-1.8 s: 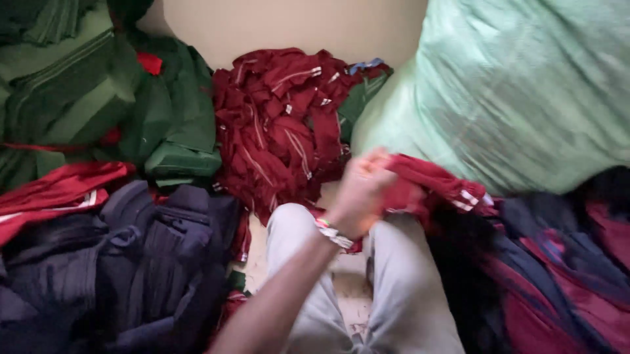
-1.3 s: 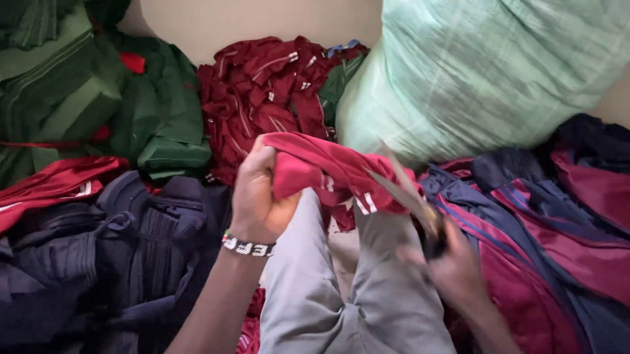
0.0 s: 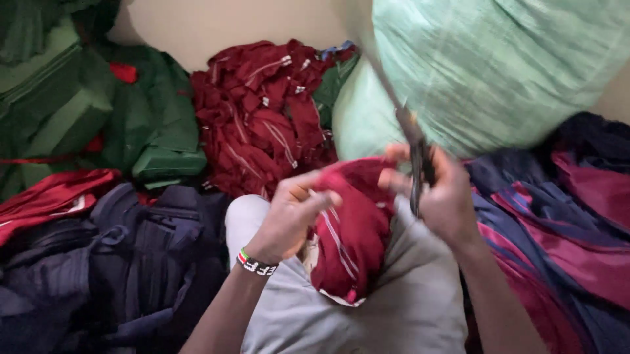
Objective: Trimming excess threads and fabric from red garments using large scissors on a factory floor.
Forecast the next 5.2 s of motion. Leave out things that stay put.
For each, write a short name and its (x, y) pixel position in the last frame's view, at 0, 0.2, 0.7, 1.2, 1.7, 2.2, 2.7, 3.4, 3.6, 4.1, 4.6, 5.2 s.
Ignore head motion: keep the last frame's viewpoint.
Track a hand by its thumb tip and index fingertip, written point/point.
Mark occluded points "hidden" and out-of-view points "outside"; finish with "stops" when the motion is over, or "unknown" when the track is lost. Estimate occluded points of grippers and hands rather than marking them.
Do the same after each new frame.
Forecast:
red track pants with white stripes: (352, 226) (330, 262) (356, 222) (335, 256) (286, 272) (296, 266) (296, 261) (292, 262) (292, 260) (311, 252) (317, 238) (325, 251)
large black-handled scissors: (406, 120) (353, 167) (418, 133) (360, 162) (285, 225) (288, 217) (387, 249) (379, 260) (364, 260) (382, 224) (344, 189) (350, 194)
left hand: (343, 204)/(345, 197) (346, 204)/(342, 203) (323, 243)/(327, 217) (337, 229)/(348, 207) (271, 264)/(263, 239) (282, 253)/(280, 243) (272, 238)/(275, 236) (269, 239)/(270, 234) (269, 242)/(271, 235) (298, 255)/(290, 245) (315, 256)/(318, 224) (312, 241)/(315, 234)
right hand: (375, 185)/(391, 163) (340, 222)/(353, 205) (393, 198)/(405, 188) (358, 220)/(374, 214) (295, 264)/(309, 258) (306, 258)/(317, 251) (405, 300)/(430, 284) (407, 312)/(425, 284) (419, 299)/(409, 280) (382, 282)/(395, 268) (343, 241)/(354, 229) (343, 250)/(346, 228)

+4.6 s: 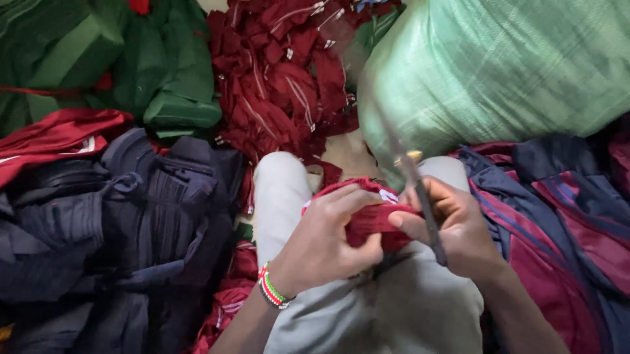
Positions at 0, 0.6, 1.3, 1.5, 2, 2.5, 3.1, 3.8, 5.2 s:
red track pants with white stripes: (372, 218) (376, 234) (349, 219) (354, 224) (388, 227) (401, 228) (379, 233) (366, 215) (370, 227)
large black-handled scissors: (408, 165) (409, 171) (406, 237) (401, 237) (403, 168) (460, 152) (426, 239) (432, 225) (358, 131)
left hand: (376, 242)/(381, 205) (367, 222)/(373, 215) (344, 219)/(355, 201) (349, 216)/(352, 209) (379, 228)/(388, 215) (397, 242)/(405, 227) (370, 224)/(370, 218) (375, 240)/(375, 235) (322, 211)/(301, 203)
right hand: (399, 225)/(413, 213) (392, 234)/(397, 209) (391, 302)/(436, 282) (407, 298)/(431, 282) (402, 237)/(418, 225) (419, 234)/(439, 222) (410, 323)/(426, 270) (428, 279)/(429, 281) (350, 186)/(374, 183)

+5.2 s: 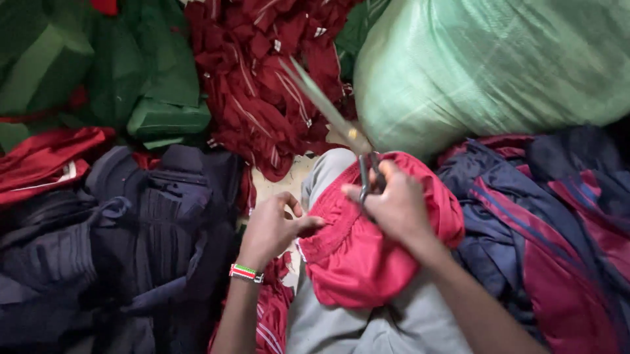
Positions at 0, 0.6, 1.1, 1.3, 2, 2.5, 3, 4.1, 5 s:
red track pants with white stripes: (372, 241) (374, 237) (375, 230) (381, 235) (382, 235) (384, 236) stops
large black-handled scissors: (353, 136) (383, 146) (411, 198) (428, 208) (445, 214) (435, 218) (441, 211) (434, 214) (442, 194)
left hand: (319, 226)/(297, 218) (346, 183)/(348, 181) (331, 173)/(337, 173) (338, 179)/(343, 178) (346, 173)/(349, 173) (347, 176)/(349, 174) (335, 175)/(338, 170) (318, 172)/(325, 173) (333, 187)/(328, 177)
right hand: (348, 197)/(374, 191) (377, 199)/(399, 194) (412, 256)/(445, 250) (424, 260)/(457, 267) (446, 282)/(489, 269) (451, 287)/(484, 270) (450, 280)/(495, 264) (448, 281)/(492, 263) (467, 258)/(511, 237)

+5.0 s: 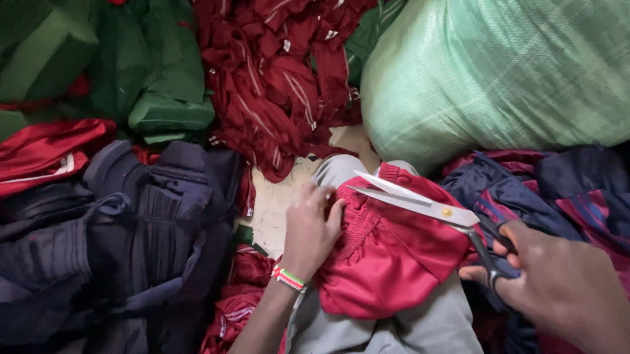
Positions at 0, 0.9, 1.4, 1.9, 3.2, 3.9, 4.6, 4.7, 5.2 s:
red track pants with white stripes: (389, 250) (383, 244) (378, 243) (388, 243) (383, 243) (383, 241) (392, 235) (404, 228) (581, 120)
large black-handled scissors: (446, 213) (434, 216) (411, 232) (424, 232) (397, 209) (364, 138) (383, 123) (401, 103) outside
left hand: (338, 201)/(333, 190) (286, 200)/(293, 199) (309, 212)/(314, 206) (312, 206)/(314, 204) (280, 213)/(279, 201) (273, 201)/(280, 196) (338, 222)/(325, 202) (351, 236)/(346, 203) (446, 107)/(459, 108)
right hand: (469, 279)/(514, 260) (449, 282)/(479, 269) (436, 296)/(474, 274) (454, 295)/(493, 277) (443, 255)/(457, 241) (373, 183)/(381, 178) (397, 173)/(401, 165) (411, 157)/(420, 149) outside

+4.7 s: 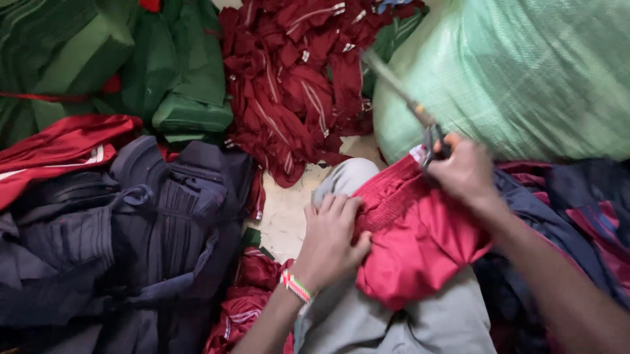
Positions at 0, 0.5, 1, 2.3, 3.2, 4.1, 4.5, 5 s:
red track pants with white stripes: (418, 231) (596, 126) (461, 226) (482, 239) (463, 228) (461, 227) (464, 229) (467, 228)
large black-handled scissors: (420, 112) outside (548, 273) (549, 348) (566, 328) (538, 305) (563, 318) (574, 317)
left hand: (367, 234)/(364, 202) (472, 107)/(483, 109) (382, 270)/(407, 244) (479, 268)/(484, 269) (459, 262)/(465, 253) (434, 256)/(446, 245) (456, 258)/(461, 255) (455, 259)/(465, 258)
right hand: (427, 164)/(437, 157) outside (522, 317)/(531, 308) outside outside outside outside outside

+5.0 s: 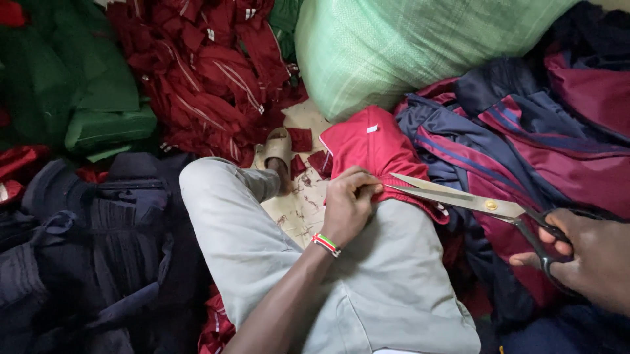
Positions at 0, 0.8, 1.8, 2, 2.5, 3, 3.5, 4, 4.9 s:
large black-handled scissors: (490, 206) (476, 197) (430, 180) (432, 170) (458, 167) (483, 204) (471, 194) (476, 195) (425, 162)
left hand: (373, 189)/(381, 185) (363, 186)/(371, 182) (351, 190)/(364, 178) (367, 192)/(371, 183) (376, 190)/(380, 184) (371, 184)/(373, 181) (365, 181)/(369, 180) (365, 181)/(370, 182) (330, 184)/(324, 185)
right hand: (519, 268)/(555, 247) (518, 256)/(558, 235) (433, 233)/(438, 222) (432, 225)/(444, 218) (461, 218)/(475, 208) (519, 266)/(549, 245) (506, 253)/(545, 235) (511, 253)/(553, 228) (430, 214)/(452, 208)

